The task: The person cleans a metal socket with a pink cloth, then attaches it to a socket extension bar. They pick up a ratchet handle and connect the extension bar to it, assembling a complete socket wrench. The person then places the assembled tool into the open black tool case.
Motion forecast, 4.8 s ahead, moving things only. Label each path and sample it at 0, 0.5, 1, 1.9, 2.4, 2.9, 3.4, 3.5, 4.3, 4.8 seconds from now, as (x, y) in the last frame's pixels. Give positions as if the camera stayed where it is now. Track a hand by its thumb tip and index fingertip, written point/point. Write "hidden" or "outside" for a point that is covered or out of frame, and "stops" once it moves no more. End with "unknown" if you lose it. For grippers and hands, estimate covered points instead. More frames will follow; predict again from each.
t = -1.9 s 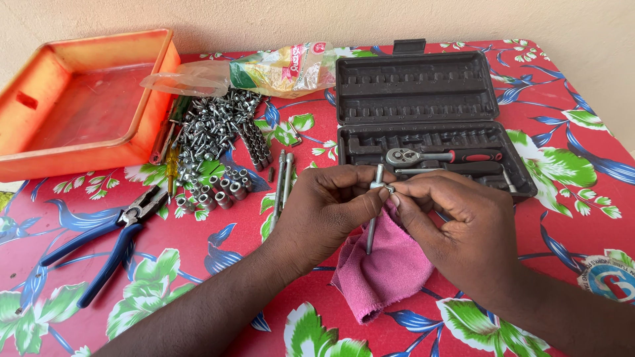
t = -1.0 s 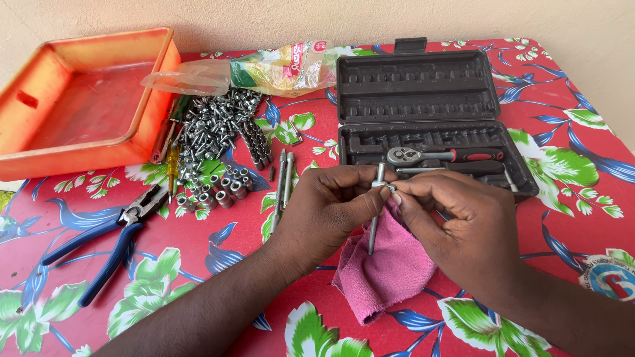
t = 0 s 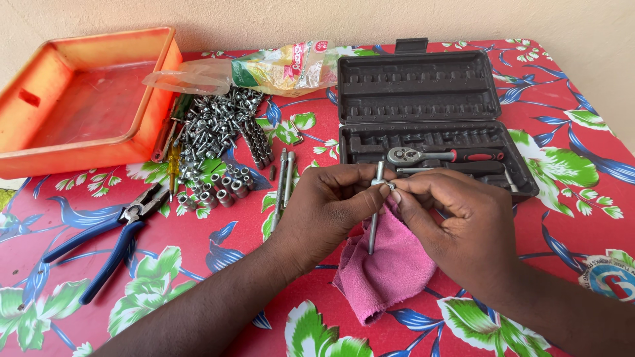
metal sliding T-handle bar: (376, 202) (375, 202) (376, 204) (372, 204) (355, 191) (214, 103) (191, 66) (190, 63) (357, 199) (380, 200)
left hand: (385, 192)/(395, 175) (386, 192)/(396, 175) (387, 195)/(395, 178) (384, 197)/(395, 182) (363, 167)/(373, 161) (205, 70)/(216, 67) (194, 67)/(195, 58) (193, 66)/(195, 55) (368, 178)/(377, 153) (385, 190)/(383, 170)
right hand: (399, 195)/(399, 184) (399, 197)/(399, 185) (398, 197)/(400, 186) (396, 197)/(396, 183) (390, 187)/(390, 176) (284, 184)/(281, 167) (244, 181)/(238, 168) (245, 181)/(241, 167) (427, 164)/(405, 156) (430, 171)/(407, 165)

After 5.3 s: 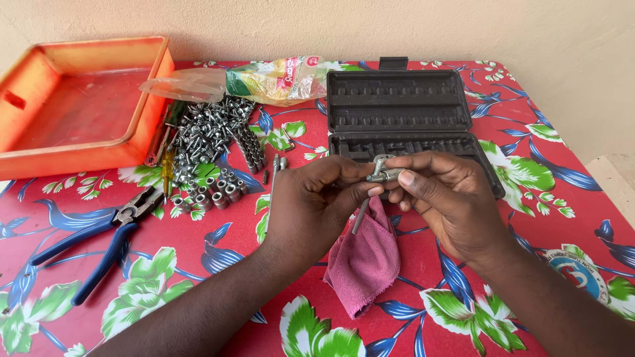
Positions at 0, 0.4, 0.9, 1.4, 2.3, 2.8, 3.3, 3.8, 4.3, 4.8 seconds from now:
metal sliding T-handle bar: (368, 195) (371, 199) (366, 202) (368, 201) (372, 207) (374, 208) (369, 213) (357, 194) (371, 186) (365, 176)
small metal socket: (393, 175) (395, 174) (392, 180) (392, 179) (388, 189) (389, 192) (391, 193) (384, 174) hidden hidden
left hand: (372, 189)/(370, 174) (372, 190)/(371, 177) (368, 191)/(366, 178) (369, 190)/(369, 178) (371, 187)/(389, 173) (373, 188)/(392, 176) (370, 189)/(385, 185) (365, 182)/(368, 166) (362, 199)/(364, 177) (354, 185)/(353, 174)
right hand: (409, 177)/(394, 164) (407, 178)/(395, 164) (402, 188)/(392, 173) (400, 188)/(389, 171) (378, 197)/(389, 179) (378, 200)/(392, 181) (395, 189)/(398, 180) (385, 188)/(389, 167) (377, 204)/(375, 189) (371, 199)/(367, 183)

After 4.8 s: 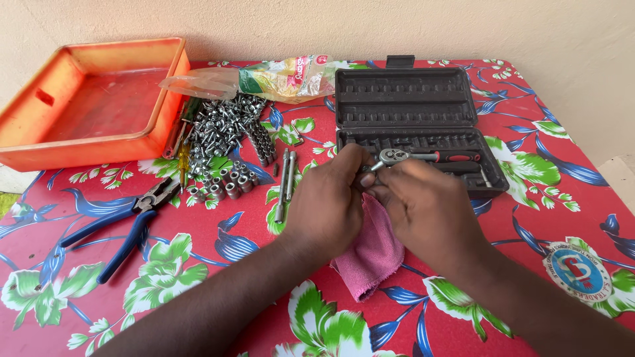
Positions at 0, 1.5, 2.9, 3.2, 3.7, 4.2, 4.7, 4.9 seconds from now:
metal sliding T-handle bar: (373, 170) hidden (379, 163) (375, 160) (380, 164) (383, 167) (371, 156) (376, 161)
pink cloth: (370, 253) (348, 261) (324, 288) stops
small metal socket: hidden (381, 213) (403, 173) (404, 163) (397, 169) (398, 169) (415, 158) (415, 168)
left hand: (363, 178)/(362, 167) (362, 149)/(369, 145) (371, 160)/(382, 157) (367, 158)/(375, 153) (382, 171)/(378, 163) (381, 176)/(380, 169) (369, 160)/(372, 159) (369, 162)/(373, 165)
right hand: (379, 191)/(375, 176) (372, 220)/(384, 248) (396, 185)/(395, 167) (418, 163)/(407, 151) (413, 167)/(399, 161) (414, 171)/(401, 164) (424, 160)/(426, 143) (410, 175)/(426, 145)

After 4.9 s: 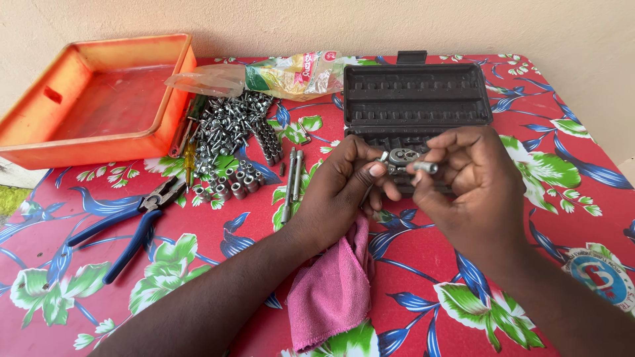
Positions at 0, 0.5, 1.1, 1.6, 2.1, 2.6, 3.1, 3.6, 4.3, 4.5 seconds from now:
metal sliding T-handle bar: (385, 161) (386, 164) (390, 161) (390, 163) (394, 167) (391, 175) (388, 173) (390, 182) stops
small metal socket: (426, 168) (410, 173) (401, 173) (404, 173) (409, 176) (407, 177) (403, 179) (408, 182) stops
left hand: (377, 162)/(382, 164) (376, 160)/(384, 163) (384, 165)/(390, 162) (387, 169)/(394, 161) (389, 179)/(393, 163) (380, 179)/(394, 159) (368, 179)/(389, 161) (368, 185)/(399, 168) (369, 185)/(391, 166) (369, 186)/(390, 166)
right hand: (420, 175)/(437, 144) (407, 184)/(422, 155) (402, 186)/(417, 156) (405, 185)/(419, 156) (406, 186)/(422, 158) (411, 188)/(423, 160) stops

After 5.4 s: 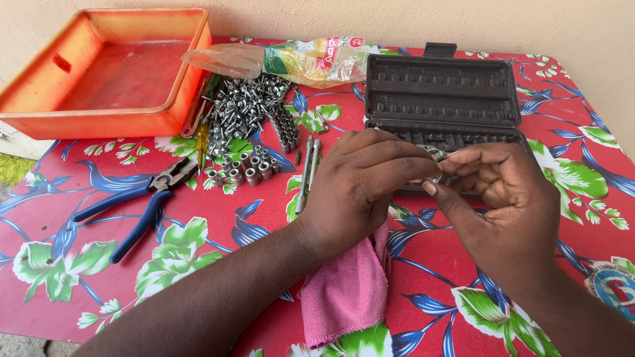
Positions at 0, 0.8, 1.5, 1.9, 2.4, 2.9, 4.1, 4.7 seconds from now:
small metal socket: (440, 178) (437, 178) (441, 179) (436, 178) (436, 176) (438, 178) (440, 191) (441, 192)
left hand: (402, 179)/(432, 167) (401, 178)/(434, 162) (398, 180)/(432, 164) (400, 178)/(430, 162) (393, 169)/(422, 157) (397, 171)/(426, 161) (399, 195)/(437, 178) (410, 196)/(444, 179)
right hand: (437, 187)/(457, 160) (435, 189)/(454, 161) (436, 189)/(456, 161) (433, 189)/(453, 162) (438, 189)/(452, 168) (443, 190)/(454, 171) (451, 191)/(473, 206) (452, 191)/(473, 209)

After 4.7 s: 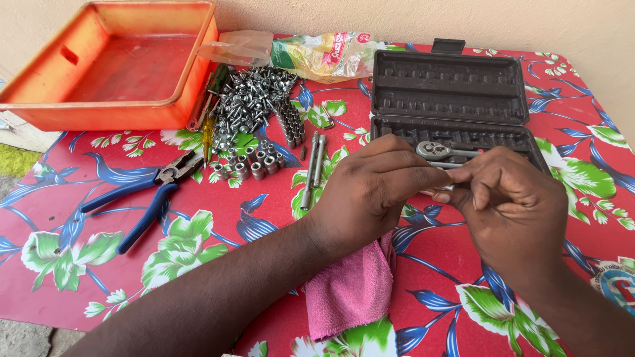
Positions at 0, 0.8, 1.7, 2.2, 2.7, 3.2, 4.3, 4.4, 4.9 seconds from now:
metal sliding T-handle bar: hidden (441, 187) (441, 187) (421, 153) (420, 153) (434, 161) (443, 179) stops
small metal socket: (446, 187) (451, 186) (454, 187) (437, 181) (433, 180) (450, 187) (449, 198) stops
left hand: (415, 192)/(450, 174) (420, 190)/(445, 173) (419, 193)/(445, 178) (407, 157)/(417, 141) (409, 158)/(418, 142) (423, 167)/(431, 150) (417, 187)/(441, 167) (422, 186)/(439, 165) (430, 184)/(439, 170)
right hand: (458, 187)/(478, 205) (445, 191)/(480, 207) (462, 193)/(477, 206) (447, 187)/(456, 193) (429, 190)/(444, 168) (443, 192)/(470, 171) (439, 199)/(473, 190) stops

